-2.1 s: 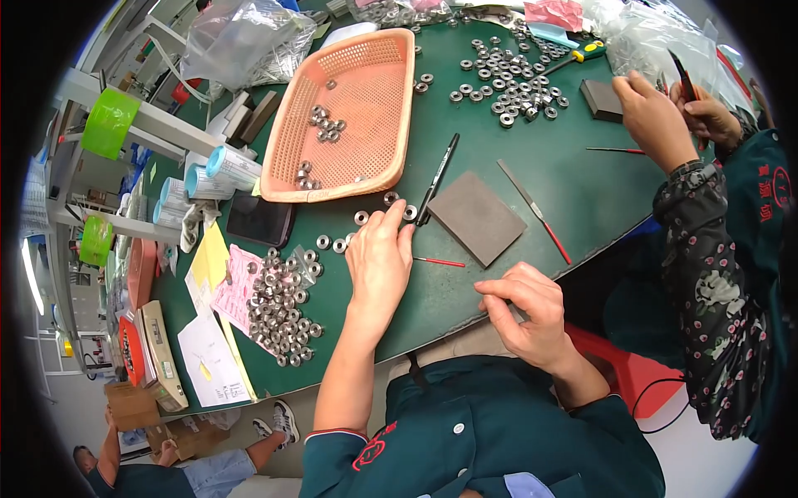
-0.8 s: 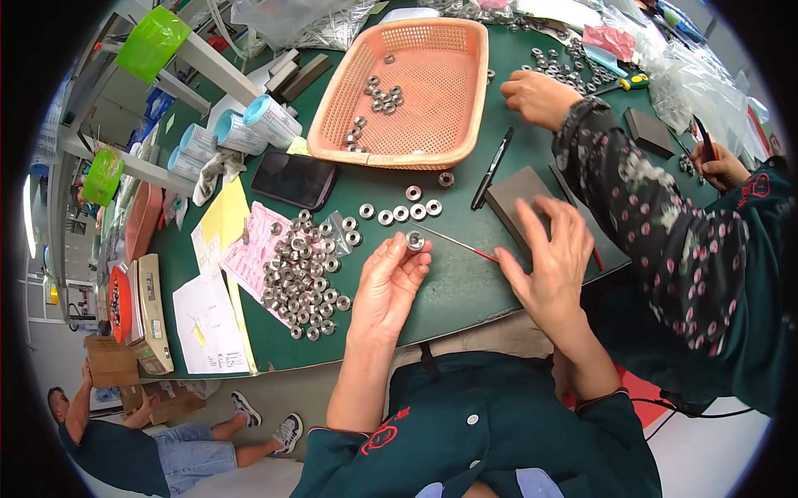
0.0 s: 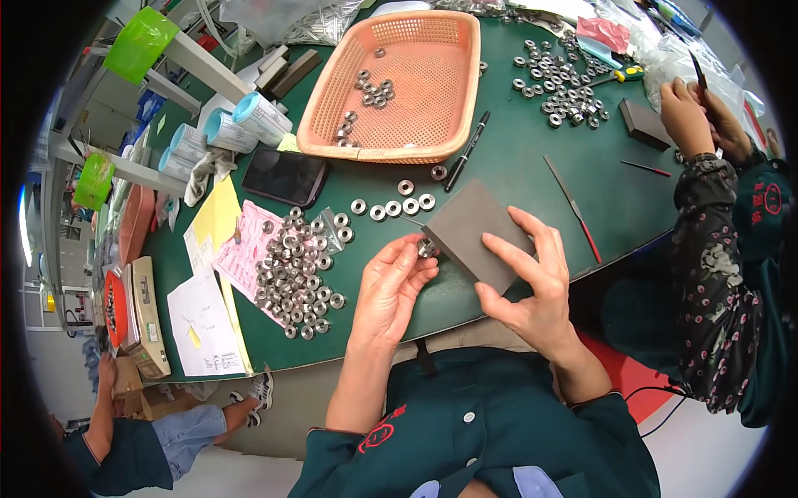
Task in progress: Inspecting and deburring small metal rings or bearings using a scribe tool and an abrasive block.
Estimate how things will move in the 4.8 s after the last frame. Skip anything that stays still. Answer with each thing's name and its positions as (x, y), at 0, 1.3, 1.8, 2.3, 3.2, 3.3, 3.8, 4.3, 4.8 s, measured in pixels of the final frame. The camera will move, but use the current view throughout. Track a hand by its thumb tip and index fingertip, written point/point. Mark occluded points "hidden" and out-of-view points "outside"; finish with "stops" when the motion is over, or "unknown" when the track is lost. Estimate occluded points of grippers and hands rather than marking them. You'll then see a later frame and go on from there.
small shiny metal ring: (426, 249) (439, 251) (444, 252) (451, 253) (440, 247) (425, 239) (424, 254) (394, 229) (402, 237)
gray abrasive block: (480, 237) (480, 233) (484, 233) (489, 223) (483, 231) (481, 247) (479, 256) (483, 222) (463, 243)
left hand: (406, 250)/(419, 238) (427, 253)/(427, 241) (432, 256)/(431, 242) (431, 252)/(432, 236) (432, 249)/(427, 234) (428, 251)/(424, 236) (428, 265)/(425, 249) (382, 235)/(386, 221) (400, 246)/(399, 230)
right hand: (486, 287)/(488, 238) (487, 290)/(490, 241) (482, 288)/(490, 240) (487, 280)/(498, 228) (479, 287)/(488, 238) (476, 293)/(486, 245) (473, 300)/(484, 253) (483, 275)/(492, 223) (466, 291)/(466, 241)

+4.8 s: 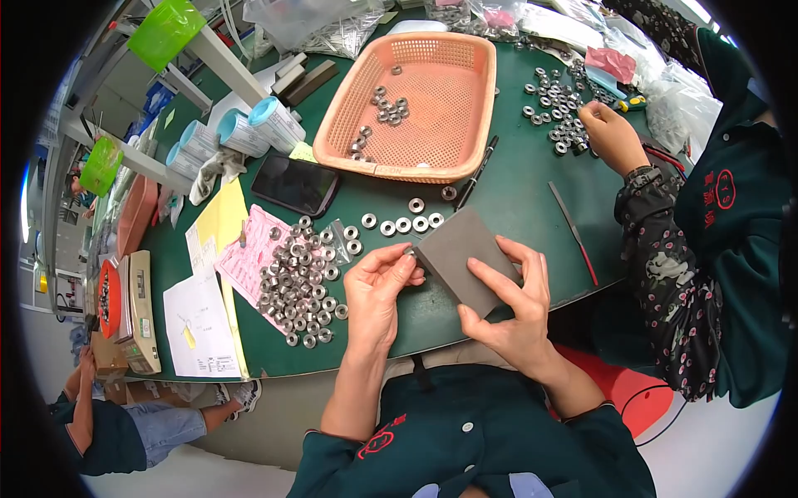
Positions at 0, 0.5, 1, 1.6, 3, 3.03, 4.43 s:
small shiny metal ring: (410, 253) (441, 274) (434, 263) (436, 263) (452, 275) (449, 273) (437, 282)
gray abrasive block: (469, 261) (493, 226) (494, 252) (497, 255) (490, 243) (494, 243) (505, 261)
left hand: (408, 261)/(407, 246) (436, 283)/(437, 262) (420, 267)/(434, 250) (418, 260)/(440, 251) (430, 267)/(451, 270) (430, 268)/(452, 270) (424, 272)/(441, 267)
right hand: (469, 307)/(473, 261) (492, 275)/(505, 227) (493, 297)/(506, 252) (497, 303)/(509, 257) (489, 291)/(499, 245) (492, 290)/(502, 244) (511, 304)/(518, 259)

